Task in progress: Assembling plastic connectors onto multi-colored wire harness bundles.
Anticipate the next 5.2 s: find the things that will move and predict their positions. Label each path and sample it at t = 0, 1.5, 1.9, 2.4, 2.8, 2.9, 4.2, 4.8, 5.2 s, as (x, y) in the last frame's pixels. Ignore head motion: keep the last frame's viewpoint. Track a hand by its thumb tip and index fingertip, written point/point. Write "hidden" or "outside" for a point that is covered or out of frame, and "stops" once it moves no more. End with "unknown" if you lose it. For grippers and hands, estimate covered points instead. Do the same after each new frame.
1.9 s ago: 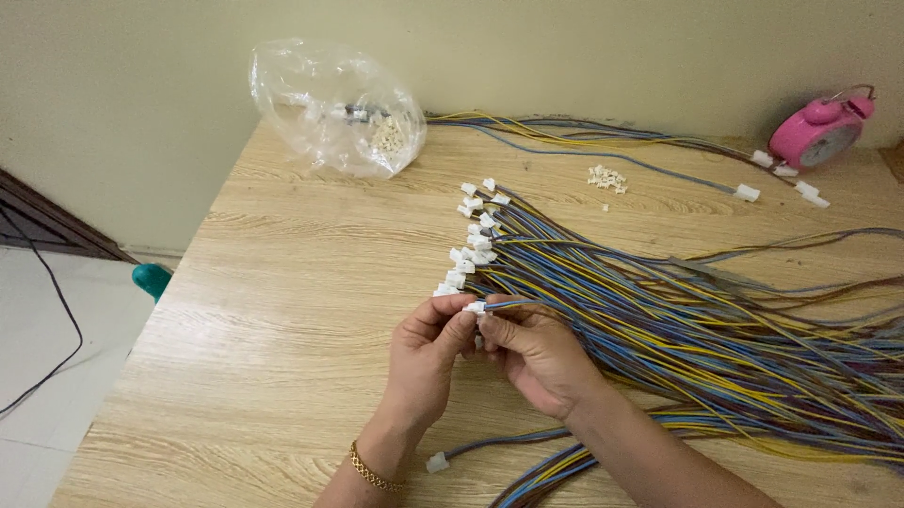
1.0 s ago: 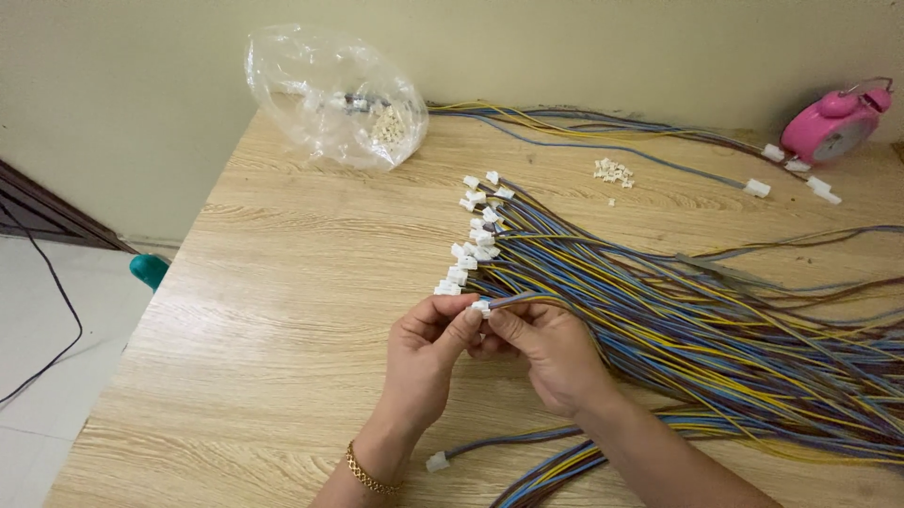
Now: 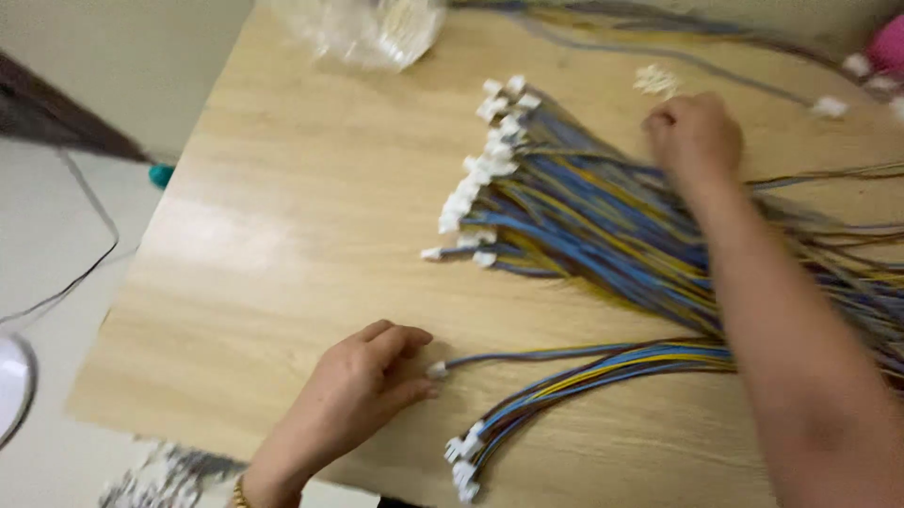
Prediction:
multicolored wire harness with white connector: (473, 358) (500, 234) (497, 231) (516, 224) (532, 227) (532, 225) (535, 236) (540, 232) (514, 238)
small cream plastic clip: hidden hidden (505, 260) (517, 244) hidden hidden hidden hidden hidden
left hand: (428, 385)/(428, 339) (476, 237)/(483, 226) (473, 237)/(481, 222) (477, 243)/(489, 225) (491, 249)/(507, 236) (495, 251)/(509, 237) (497, 261)/(505, 249) (500, 260)/(511, 246) (466, 259)/(477, 244)
right hand: (652, 119)/(657, 119) (532, 234)/(537, 218) (505, 271)/(499, 255) (523, 254)/(512, 244) (520, 250)/(514, 239) (520, 248)/(514, 236) (519, 260)/(511, 252) (530, 255)/(518, 254) (541, 269)/(520, 270)

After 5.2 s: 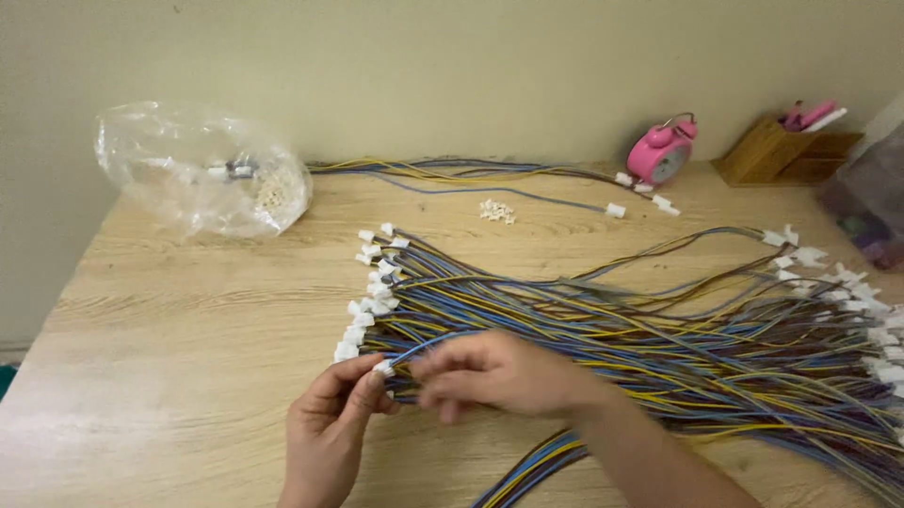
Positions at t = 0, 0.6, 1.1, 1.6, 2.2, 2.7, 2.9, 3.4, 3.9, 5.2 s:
multicolored wire harness with white connector: (410, 353) (400, 348) (396, 342) (393, 342) (399, 344) (415, 340) (417, 342) (414, 344) (412, 350) hidden
small cream plastic clip: hidden hidden (511, 246) (469, 292) (387, 381) (392, 366) hidden hidden hidden hidden
left hand: (373, 380)/(381, 362) (368, 373)/(372, 356) (361, 366)/(368, 351) (359, 368)/(364, 351) (360, 354)/(360, 341) (378, 365)/(381, 355) (383, 367)/(387, 357) (377, 369)/(381, 358) (376, 372)/(380, 361) (382, 414)/(395, 396)
right hand: (439, 376)/(423, 380) (505, 216)/(518, 222) (512, 241)/(529, 246) (513, 251)/(518, 249) (388, 395)/(376, 386) (404, 360)/(395, 354) (400, 365)/(391, 360) (408, 358)/(396, 363) (399, 365)/(387, 371) (437, 402)/(447, 392)

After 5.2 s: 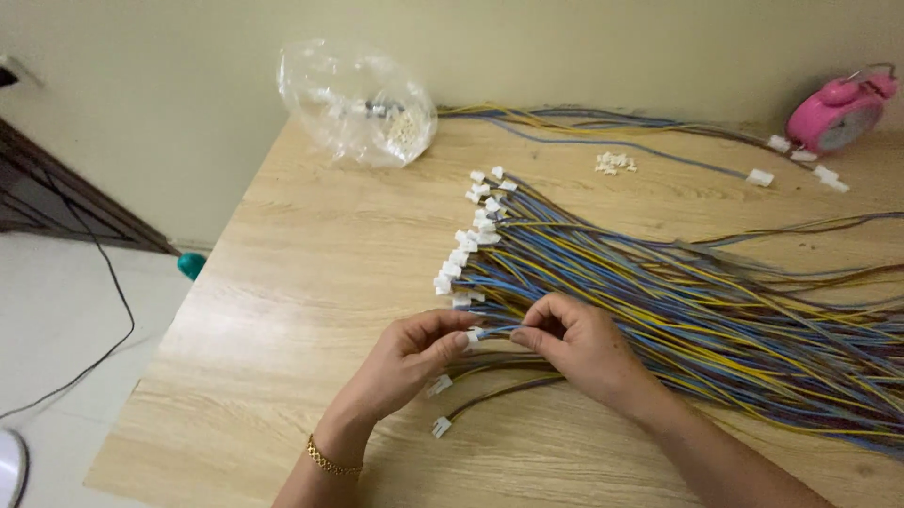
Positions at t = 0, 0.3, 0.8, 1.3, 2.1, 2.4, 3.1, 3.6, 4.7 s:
multicolored wire harness with white connector: (501, 330) (511, 309) (491, 297) (487, 314) (491, 294) (493, 300) (498, 292) (509, 289) (515, 301)
small cream plastic clip: hidden hidden hidden (608, 167) (533, 272) (489, 334) (505, 308) hidden hidden
left hand: (464, 337)/(477, 327) (480, 365)/(476, 367) (457, 294)/(472, 290) (452, 311)/(465, 302) (458, 286)/(473, 284) (462, 288)/(476, 291) (463, 293)/(473, 287) (472, 300)/(480, 295) (476, 308)/(484, 300)
right hand: (515, 339)/(526, 333) (531, 316)/(544, 317) (581, 218)/(580, 216) (608, 169)/(628, 173) (520, 306)/(518, 304) (489, 344)/(478, 319) (505, 315)/(505, 302) (500, 302)/(501, 277) (493, 317)/(499, 310)

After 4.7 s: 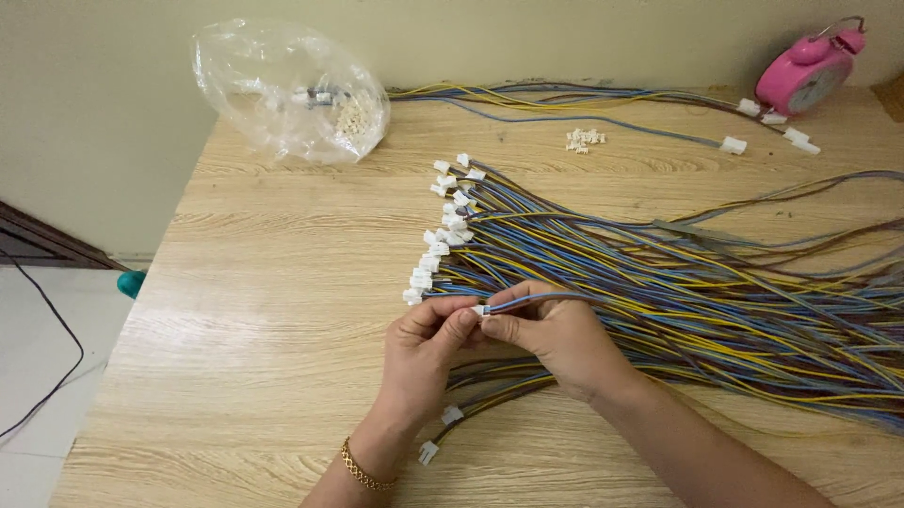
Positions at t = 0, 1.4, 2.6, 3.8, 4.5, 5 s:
multicolored wire harness with white connector: (510, 303) (468, 307) (482, 299) (497, 289) stops
left hand: (469, 314)/(476, 305) (430, 302)/(441, 297) (437, 295)/(449, 291) (456, 301)/(462, 296) stops
right hand: (489, 322)/(494, 313) (577, 252)/(565, 255) (594, 182)/(581, 181) (483, 304)/(475, 296) (481, 305)/(469, 298) (484, 304)/(468, 306)

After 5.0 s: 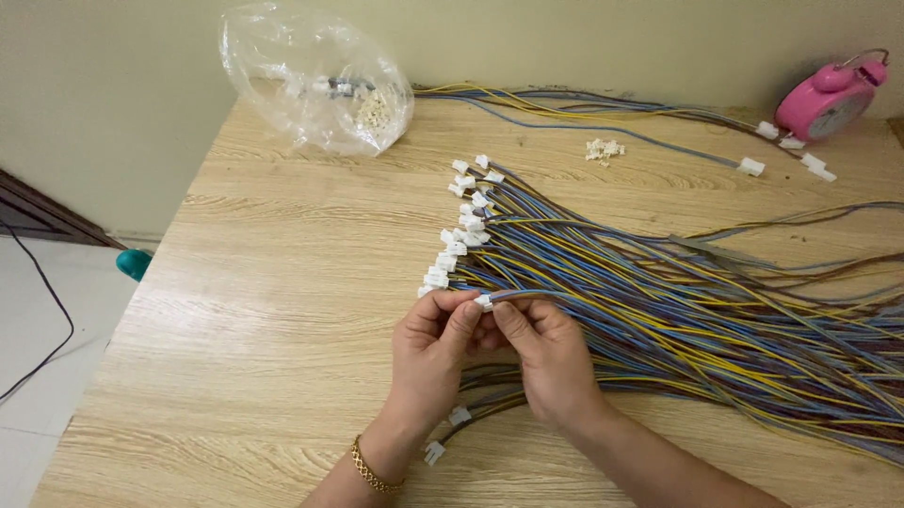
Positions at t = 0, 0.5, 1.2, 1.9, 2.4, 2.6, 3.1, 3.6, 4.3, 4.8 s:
multicolored wire harness with white connector: hidden hidden hidden (488, 297) (486, 285) (479, 288) (479, 300) (484, 279) (498, 283) (511, 289)
small cream plastic clip: hidden hidden hidden hidden hidden hidden (599, 158) (563, 206) (494, 297) hidden
left hand: (472, 308)/(480, 302) (473, 308)/(479, 300) (443, 358)/(436, 345) (454, 308)/(461, 286) (460, 288)/(466, 282) (458, 295)/(464, 292) (453, 302)/(453, 292) (453, 284)/(457, 274) (464, 297)/(467, 288) (474, 303)/(477, 294)
right hand: (502, 308)/(485, 309) (496, 311)/(480, 309) (506, 366)/(513, 357) (522, 316)/(516, 304) (495, 280)/(495, 281) (499, 261)/(498, 262) (598, 163)/(607, 165) (585, 185)/(575, 179) (497, 306)/(491, 300) (496, 305)/(485, 295)

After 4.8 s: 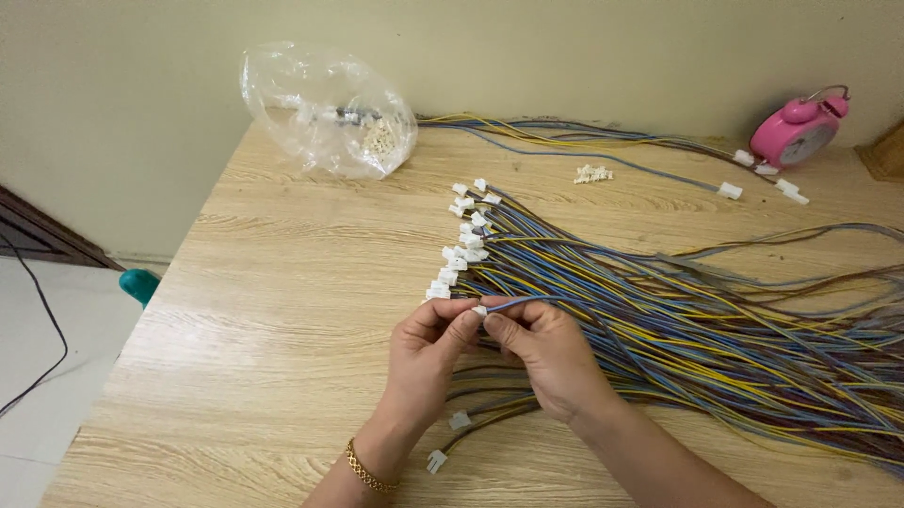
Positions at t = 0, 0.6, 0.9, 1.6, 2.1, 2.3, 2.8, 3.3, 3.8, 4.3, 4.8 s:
multicolored wire harness with white connector: (508, 303) (506, 305) (509, 308) (472, 312) (475, 306) (485, 294) (487, 297) (490, 300) (496, 299) (506, 307) (505, 309)
small cream plastic clip: hidden hidden hidden hidden (598, 172) (609, 176) (584, 218) (537, 262) (483, 314) hidden hidden
left hand: (472, 317)/(476, 309) (468, 317)/(473, 306) (473, 325)/(478, 314) (439, 318)/(444, 311) (440, 313)/(445, 305) (449, 301)/(453, 296) (452, 302)/(458, 296) (450, 298)/(457, 295) (459, 305)/(464, 293) (469, 317)/(472, 307) (468, 320)/(472, 311)
right hand: (493, 319)/(483, 309) (500, 317)/(490, 315) (494, 321)/(485, 323) (611, 185)/(612, 177) (601, 177)/(610, 178) (609, 184)/(613, 184) (594, 213)/(587, 214) (484, 352)/(475, 351) (489, 320)/(477, 308) (495, 323)/(488, 305) (492, 327)/(485, 309)

